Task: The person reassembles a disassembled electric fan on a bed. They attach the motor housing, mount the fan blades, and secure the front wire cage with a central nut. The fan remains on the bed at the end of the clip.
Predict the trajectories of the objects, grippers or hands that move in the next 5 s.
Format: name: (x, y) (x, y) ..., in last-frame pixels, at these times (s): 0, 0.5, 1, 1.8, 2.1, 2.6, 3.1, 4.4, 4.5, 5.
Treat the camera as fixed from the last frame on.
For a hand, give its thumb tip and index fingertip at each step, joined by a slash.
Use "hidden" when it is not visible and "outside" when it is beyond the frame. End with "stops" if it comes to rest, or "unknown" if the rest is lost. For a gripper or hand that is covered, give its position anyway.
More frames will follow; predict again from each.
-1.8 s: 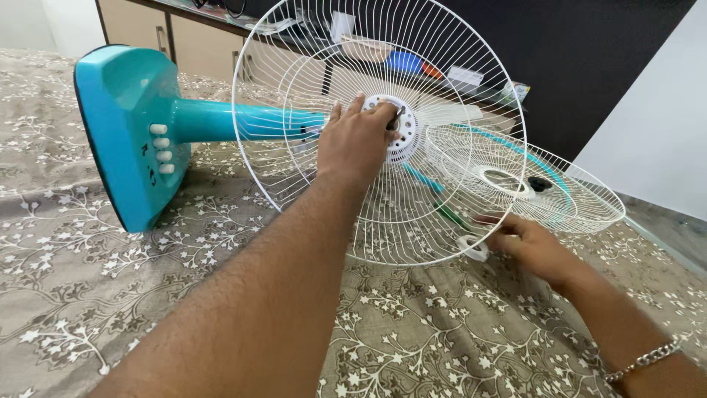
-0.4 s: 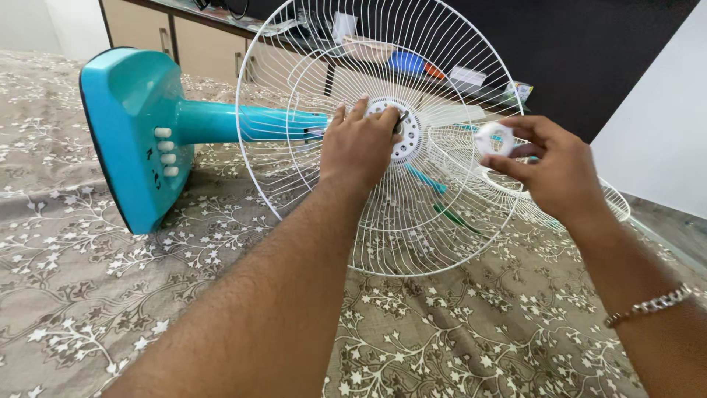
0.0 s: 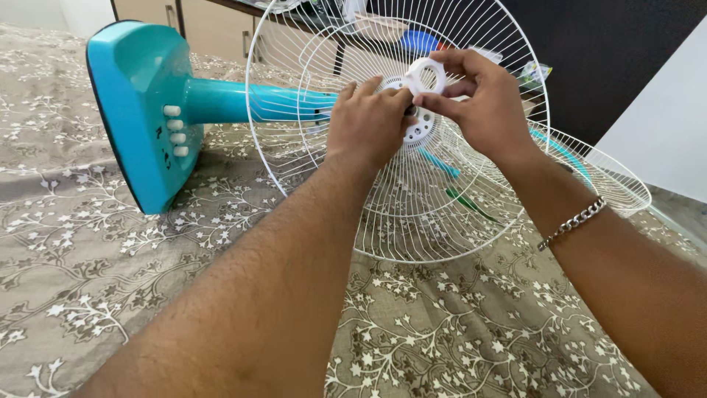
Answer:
white plastic ring nut: (425, 77) (417, 88) (410, 109) stops
left hand: (415, 122)/(405, 104) (414, 130)/(395, 83) (413, 126)/(416, 72) (425, 126)/(411, 87) (416, 128)/(409, 84) (430, 139)/(396, 64) (407, 129)/(388, 63) (427, 132)/(394, 45) (423, 131)/(397, 50) (419, 134)/(402, 63)
right hand: (419, 102)/(434, 58) (409, 113)/(424, 69) (421, 109)/(419, 97) (421, 102)/(415, 90) stops

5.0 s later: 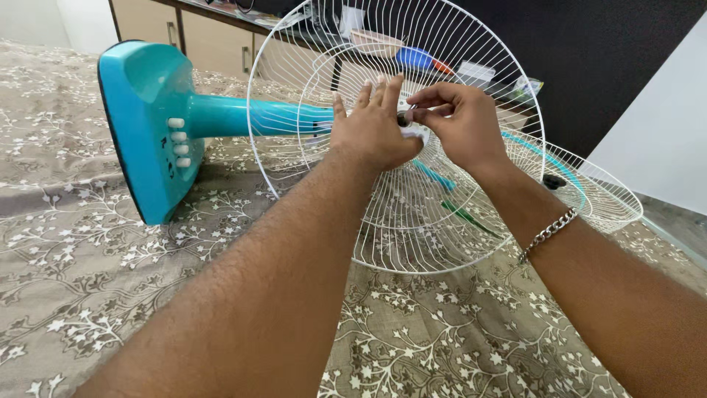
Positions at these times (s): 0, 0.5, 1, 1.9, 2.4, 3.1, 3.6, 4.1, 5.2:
left hand: (415, 144)/(398, 76) (430, 163)/(383, 85) (428, 166)/(386, 87) (426, 167)/(390, 91) (430, 166)/(390, 90) (430, 166)/(392, 92) (429, 168)/(392, 91) (414, 167)/(391, 94) (413, 108)/(413, 104)
right hand: (416, 111)/(412, 102) (410, 113)/(412, 102) (405, 134)/(411, 106) (399, 147)/(408, 108) (395, 145)/(427, 127) (396, 135)/(426, 132) (406, 146)/(412, 107) (395, 137)/(428, 130) (392, 151)/(430, 109)

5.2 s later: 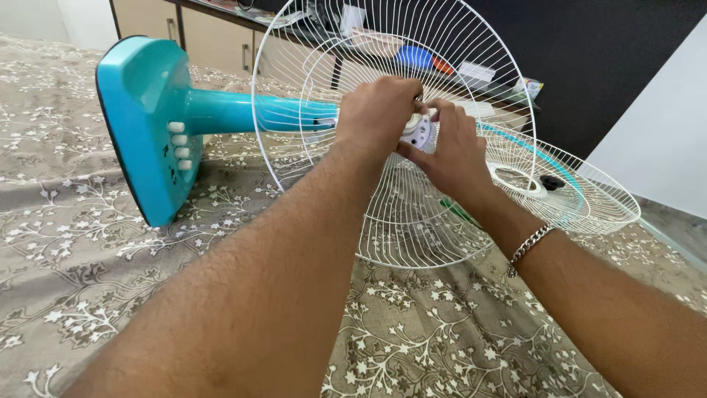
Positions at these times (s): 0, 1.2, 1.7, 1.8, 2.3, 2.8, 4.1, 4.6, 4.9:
left hand: (413, 108)/(413, 104) (406, 122)/(413, 95) (397, 129)/(404, 93) (403, 120)/(405, 92) (398, 122)/(404, 91) (397, 128)/(403, 91) (400, 128)/(409, 88) (401, 121)/(411, 91) (400, 115)/(408, 90)
right hand: (391, 151)/(430, 109) (395, 140)/(420, 104) (396, 144)/(416, 122) (395, 145)/(410, 116) (397, 146)/(411, 109) (396, 142)/(417, 110) (398, 143)/(414, 106) (402, 138)/(409, 116) (396, 156)/(401, 126)

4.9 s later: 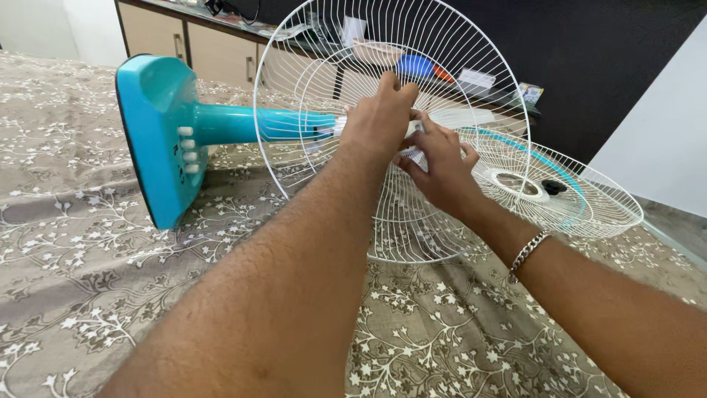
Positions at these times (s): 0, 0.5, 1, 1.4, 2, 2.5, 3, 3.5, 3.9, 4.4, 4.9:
left hand: (401, 125)/(408, 101) (406, 119)/(411, 102) (401, 130)/(406, 106) (406, 125)/(414, 103) (399, 154)/(387, 112) (403, 174)/(387, 99) (402, 174)/(383, 100) (400, 176)/(386, 100) (425, 149)/(404, 100) (412, 125)/(412, 111) (406, 111)/(410, 87)
right hand: (398, 165)/(402, 136) (403, 153)/(419, 116) (396, 152)/(417, 119) (396, 146)/(418, 106) (399, 143)/(407, 111) (390, 142)/(413, 110) (402, 153)/(420, 129) (386, 141)/(420, 148) (401, 147)/(421, 150) (392, 164)/(422, 120) (399, 153)/(413, 112)

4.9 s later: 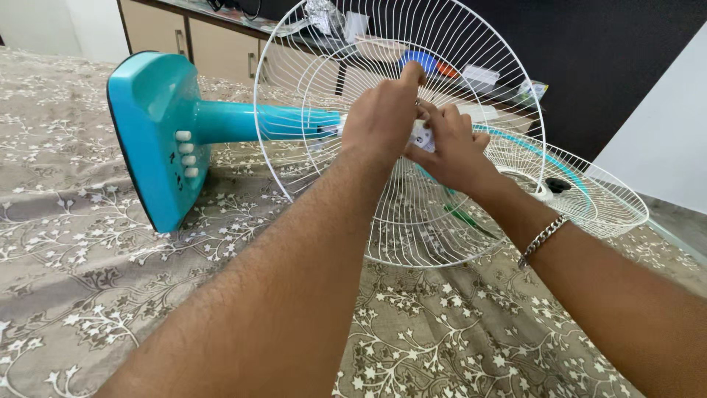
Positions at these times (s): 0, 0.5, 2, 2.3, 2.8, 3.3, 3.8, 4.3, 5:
left hand: (408, 107)/(413, 83) (412, 113)/(416, 84) (409, 98)/(409, 78) (409, 97)/(408, 76) (408, 104)/(403, 68) (408, 101)/(402, 68) (406, 103)/(403, 79) stops
right hand: (400, 151)/(415, 109) (399, 151)/(417, 109) (398, 141)/(429, 88) (394, 141)/(417, 107) (402, 138)/(412, 100) (418, 140)/(414, 104) (400, 146)/(410, 108) (397, 139)/(415, 104) (422, 140)/(418, 112)

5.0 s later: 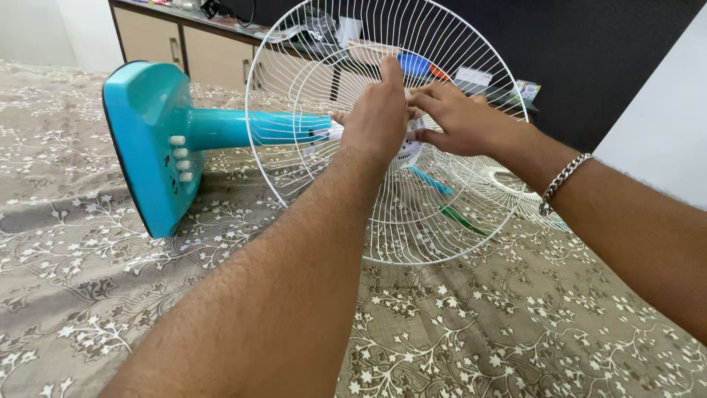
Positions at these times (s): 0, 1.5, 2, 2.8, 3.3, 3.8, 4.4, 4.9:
left hand: (398, 98)/(395, 77) (400, 112)/(398, 90) (408, 113)/(405, 94) (409, 129)/(409, 116) (416, 115)/(408, 110) (411, 120)/(404, 111) (415, 122)/(409, 116) (406, 128)/(406, 111)
right hand: (414, 141)/(409, 113) (394, 147)/(406, 122) (396, 153)/(397, 111) (396, 146)/(409, 106) (388, 143)/(410, 137) (416, 135)/(412, 129) (419, 138)/(415, 117) (397, 149)/(414, 129)

